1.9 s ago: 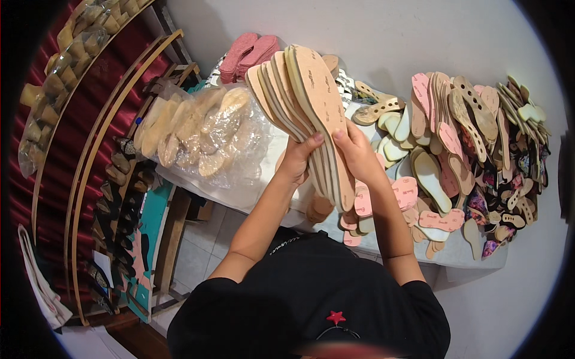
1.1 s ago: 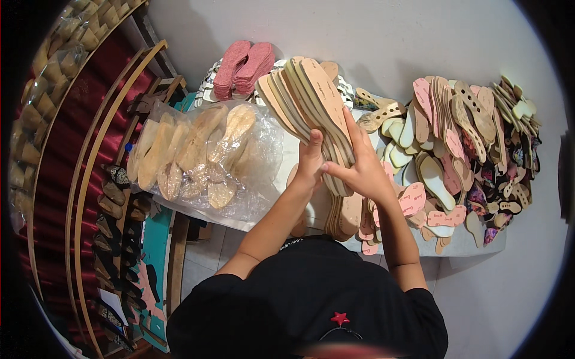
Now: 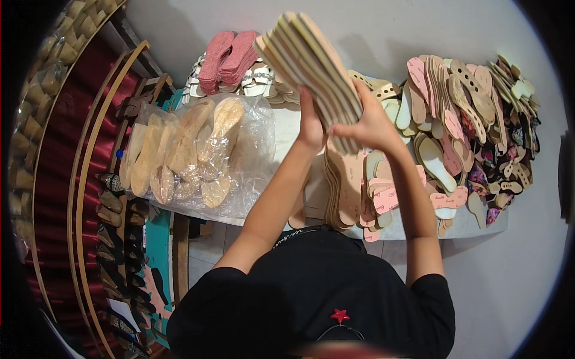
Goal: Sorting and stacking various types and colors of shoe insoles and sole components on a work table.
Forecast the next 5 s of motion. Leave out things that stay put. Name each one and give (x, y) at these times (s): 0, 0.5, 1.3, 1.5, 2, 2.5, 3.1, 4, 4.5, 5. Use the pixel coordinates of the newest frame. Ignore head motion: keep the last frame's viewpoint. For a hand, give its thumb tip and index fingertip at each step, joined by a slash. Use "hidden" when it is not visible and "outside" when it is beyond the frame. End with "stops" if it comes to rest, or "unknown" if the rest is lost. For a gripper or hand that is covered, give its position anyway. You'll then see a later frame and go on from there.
stack of tan insoles: (316, 81) (330, 53) (331, 128) (330, 128) (335, 129) (339, 128) stops
tan insole with yellow foam edge: hidden hidden hidden hidden hidden hidden hidden (396, 182) (400, 182) (379, 192)
bunch of pink printed insoles: (391, 197) (391, 197) (391, 197) (391, 197) (391, 197) (391, 197) (391, 197) (431, 206) (442, 201) (415, 187)
left hand: (295, 84)/(333, 76) (328, 66)/(333, 66) (313, 123)/(311, 133) (314, 127)/(303, 132) (316, 143)/(313, 114) (313, 142)/(311, 114) (305, 126)/(294, 106) (388, 193)/(378, 185) (393, 179)/(377, 167) (363, 177)/(343, 161)
right hand: (333, 131)/(346, 82) (354, 92)/(359, 59) (356, 141)/(348, 120) (354, 136)/(347, 119) (357, 146)/(356, 119) (351, 144)/(372, 125) (410, 161)/(425, 164) (424, 214)/(419, 208) (441, 203)/(437, 198) (420, 190)/(419, 179)

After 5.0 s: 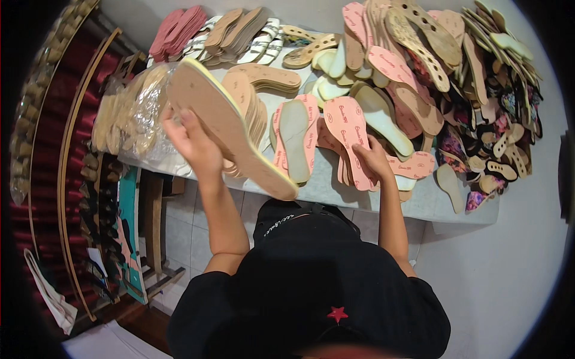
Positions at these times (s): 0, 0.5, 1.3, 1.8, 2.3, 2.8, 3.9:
tan insole with yellow foam edge: (229, 127) (194, 133) (221, 137) (192, 156) stops
bunch of pink printed insoles: (350, 142) (339, 128) (333, 126) (339, 119) (340, 122) (356, 126) (348, 132)
tan printed insole: hidden hidden hidden hidden hidden (333, 121) (257, 99)
left hand: (187, 109)/(182, 98) (186, 118)/(180, 106) (219, 125)/(214, 111) (193, 127)/(185, 118) (317, 146)/(321, 139) (331, 145)/(326, 135) (277, 124)/(269, 115)
right hand: (355, 146)/(361, 135) (300, 159)/(318, 139) (320, 160)/(342, 149) (337, 144)/(364, 131) (340, 140)/(362, 134) (363, 145)/(360, 139) (362, 131)/(345, 133)

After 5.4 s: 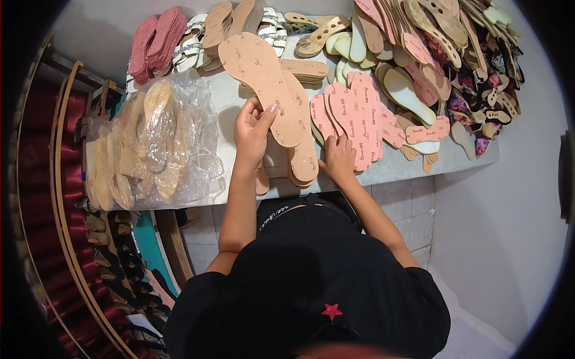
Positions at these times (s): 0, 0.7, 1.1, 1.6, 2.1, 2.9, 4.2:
stack of tan insoles: (296, 72) (296, 72) (296, 72) (296, 72) (296, 72) (296, 72) (276, 83)
tan printed insole: (264, 87) (264, 90) (262, 91) (257, 94) (255, 96) (304, 18) (277, 78)
pink insole with grey foam backing: hidden (336, 128) (342, 118) (356, 122) (374, 115) hidden hidden
left hand: (273, 107)/(272, 99) (265, 111)/(266, 103) (264, 112)/(265, 104) (259, 115)/(260, 108) (258, 115)/(260, 108) (299, 85)/(293, 53) (235, 74)/(238, 76)
right hand: (326, 156)/(332, 140) (333, 156)/(341, 145) (345, 148)/(350, 139) (357, 146)/(364, 139) (377, 141)/(383, 125) (313, 57)/(323, 36) (319, 56)/(325, 66)

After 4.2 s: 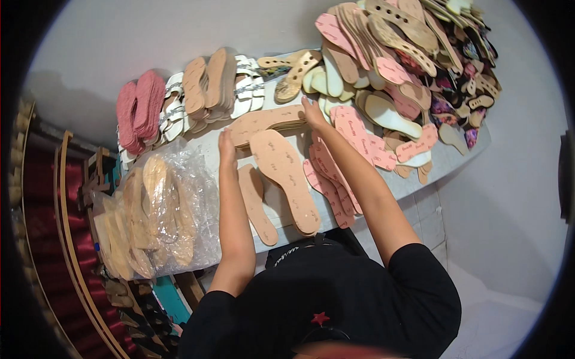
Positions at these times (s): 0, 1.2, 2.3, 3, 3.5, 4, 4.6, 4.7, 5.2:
stack of tan insoles: (267, 126) (235, 121) stops
tan printed insole: (266, 119) (234, 114) (234, 114) (234, 114) (234, 114) (234, 114) (234, 114) hidden hidden
bunch of pink foam-backed insoles: (390, 115) (390, 115) (393, 133) (363, 161) (353, 176) (378, 150) (352, 162) stops
tan printed insole: hidden hidden hidden hidden (323, 178) (310, 196) (248, 166) (246, 138) (265, 108)
left hand: (226, 128)/(230, 128) (363, 149)/(362, 147) (363, 159)/(353, 149) (372, 168)/(362, 156) (353, 187)/(340, 169) (308, 196)/(324, 181) (258, 177)/(252, 164) (267, 159)/(257, 146) (223, 151)/(222, 145)
right hand: (303, 96)/(311, 103) (400, 172)/(413, 157) (406, 156)/(394, 143) (386, 177)/(379, 149) (361, 196)/(361, 161) (362, 172)/(387, 150) (300, 205)/(300, 155) (292, 185)/(293, 136) (297, 108)/(291, 94)

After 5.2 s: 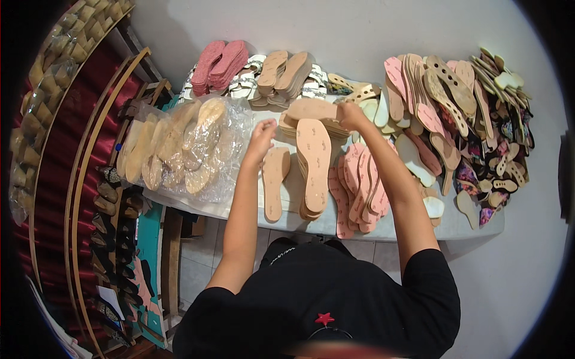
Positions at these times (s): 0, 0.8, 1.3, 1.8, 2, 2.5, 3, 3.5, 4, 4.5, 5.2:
tan printed insole: (316, 110) (310, 120) (316, 122) (319, 125) (318, 126) (319, 124) (320, 125) (317, 124) (314, 116) stops
tan insole with white foam backing: (431, 206) (431, 206) (431, 206) (431, 206) (431, 206) (431, 206) (431, 206) (431, 206) (431, 206) (422, 200) (408, 159)
left hand: (272, 120)/(272, 118) (287, 141)/(277, 126) (294, 140)/(289, 123) (295, 139)/(295, 121) (295, 140)/(296, 123) (293, 141)/(295, 126) (293, 141)/(295, 127) (289, 129)/(294, 125) (259, 129)/(253, 116) (395, 167)/(399, 156) (405, 177)/(400, 167)
right hand: (342, 121)/(341, 108) (337, 143)/(340, 113) (342, 140)/(353, 112) (345, 148)/(347, 127) (347, 151)/(346, 127) (344, 142)/(348, 122) (346, 142)/(349, 128) (344, 144)/(349, 137) (385, 147)/(393, 139) (426, 203)/(423, 214) (421, 163)/(422, 161)

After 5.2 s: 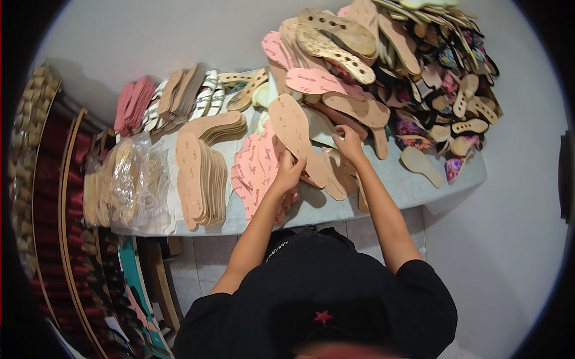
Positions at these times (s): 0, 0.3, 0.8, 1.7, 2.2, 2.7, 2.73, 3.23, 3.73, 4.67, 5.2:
tan insole with white foam backing: (296, 136) (268, 153) (137, 186) (187, 192) (186, 191) (183, 195) stops
small bunch of tan foam-backed insoles: (322, 128) (318, 126) (306, 125) (216, 155) (218, 127) (211, 117) (211, 117) (209, 126) stops
pink insole with red lettering: (320, 83) (320, 83) (320, 83) (320, 83) (320, 83) (320, 83) (320, 83) (320, 83) (320, 83) (320, 83) (288, 116)
left hand: (303, 156)/(299, 146) (269, 166)/(269, 156) (145, 198)/(145, 189) (200, 199)/(185, 195) (201, 198)/(184, 193) (178, 151)/(173, 142) (181, 150)/(175, 140) (196, 148)/(187, 134) (193, 148)/(185, 132) (175, 146)/(168, 133) (232, 148)/(237, 134)
right hand: (332, 133)/(335, 129) (330, 147)/(338, 133) (320, 146)/(327, 137) (215, 185)/(232, 159) (215, 150)/(226, 135) (226, 118)/(224, 107) (226, 118)/(223, 107) (228, 130)/(218, 111) (227, 134)/(217, 111) (263, 107)/(266, 84) (282, 132)/(276, 125)

